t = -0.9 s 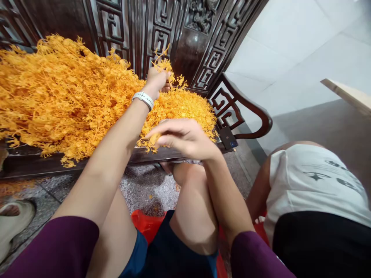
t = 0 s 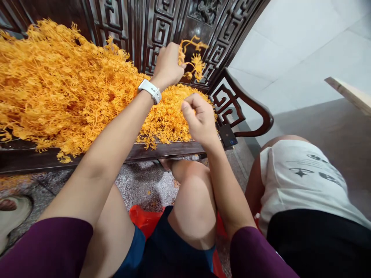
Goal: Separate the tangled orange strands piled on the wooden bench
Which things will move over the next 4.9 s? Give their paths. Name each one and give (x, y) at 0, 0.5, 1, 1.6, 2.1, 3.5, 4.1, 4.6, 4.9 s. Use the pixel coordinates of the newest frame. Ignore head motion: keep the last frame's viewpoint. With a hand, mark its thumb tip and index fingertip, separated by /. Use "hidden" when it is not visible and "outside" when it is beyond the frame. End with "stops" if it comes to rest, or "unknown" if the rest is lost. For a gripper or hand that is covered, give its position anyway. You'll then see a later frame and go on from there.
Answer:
orange branching strand: (191, 59) (178, 53) (193, 62) (181, 60) (176, 55) (217, 75) (228, 68) (199, 62) (200, 85)
left hand: (184, 69)/(181, 63) (177, 61)/(173, 59) (188, 74)/(185, 68) (180, 67)/(178, 65) (172, 71)/(171, 70) (209, 75)/(200, 97) (216, 69)/(208, 75) (193, 71)/(187, 70) (191, 89)/(185, 84)
right hand: (181, 102)/(181, 113) (211, 80)/(194, 94) (179, 98)/(183, 107) (203, 88)/(199, 92) (161, 150)/(162, 153) (222, 79)/(215, 86) (207, 89)/(211, 98) (222, 83)/(211, 104) (205, 84)/(202, 96)

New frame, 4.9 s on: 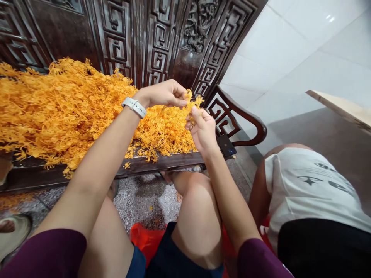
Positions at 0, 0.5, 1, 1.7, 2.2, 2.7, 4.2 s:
orange branching strand: (192, 103) (185, 92) (185, 93) (173, 88) (165, 75) (176, 94) (183, 107)
left hand: (185, 106)/(179, 103) (185, 99)/(178, 96) (186, 97)/(179, 96) (170, 93)/(162, 92) (171, 84)/(164, 84) (177, 106)/(170, 104) (181, 117)/(171, 112)
right hand: (195, 103)/(195, 113) (184, 104)/(188, 116) (179, 109)/(180, 115) (201, 98)/(185, 108) (158, 192)/(159, 195) (203, 103)/(198, 106) (181, 112)/(183, 111)

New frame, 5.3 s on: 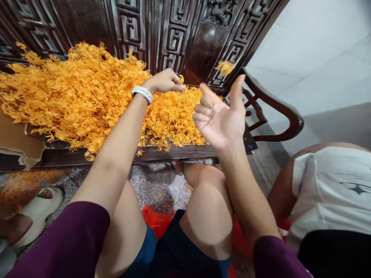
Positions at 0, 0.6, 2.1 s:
right hand: (213, 90)/(190, 103) (197, 106)/(198, 110) (251, 125)/(241, 132)

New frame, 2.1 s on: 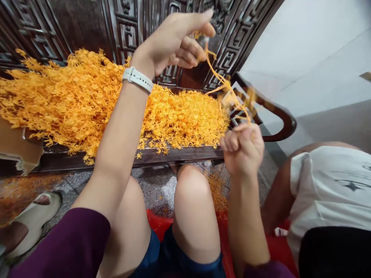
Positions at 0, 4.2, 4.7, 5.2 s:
orange branching strand: (229, 89) (216, 44) (217, 44) (205, 44)
left hand: (213, 13)/(210, 38) (173, 108)/(174, 88) (203, 65)/(198, 64) (196, 61)/(187, 58)
right hand: (245, 125)/(236, 132) (282, 8)/(276, 23) outside (239, 28)/(200, 58)

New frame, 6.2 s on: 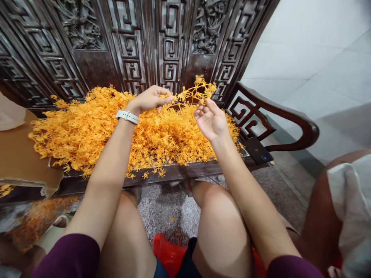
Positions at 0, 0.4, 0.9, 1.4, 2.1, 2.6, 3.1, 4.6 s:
orange branching strand: (192, 93) (187, 98) (181, 97) (187, 90) (188, 93) (190, 98) (198, 103) (227, 104)
left hand: (176, 101)/(170, 105) (160, 74)/(154, 91) (151, 65)/(158, 79) (174, 96)/(182, 80) (190, 81)/(192, 83) (186, 104)/(189, 89) (192, 98)/(200, 83) (220, 120)/(224, 118)
right hand: (208, 95)/(208, 101) (212, 107)/(221, 109) (209, 111)/(218, 110) (207, 109)/(213, 109) (179, 122)/(189, 120) (195, 107)/(198, 110) (195, 110)/(196, 110) (253, 85)/(234, 103)

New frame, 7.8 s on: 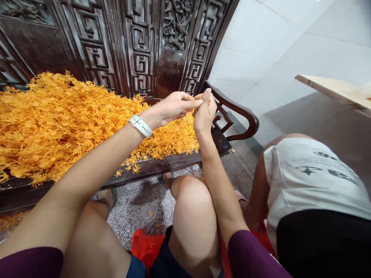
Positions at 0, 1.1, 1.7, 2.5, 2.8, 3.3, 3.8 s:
orange branching strand: hidden (197, 105) (183, 128) (173, 90) (156, 70) (168, 82) (175, 93)
left hand: (204, 101)/(194, 105) (204, 77)/(191, 98) (204, 81)/(192, 85) (184, 89)/(176, 92) (170, 74)/(161, 77) (179, 77)/(169, 78) (181, 81)/(175, 81)

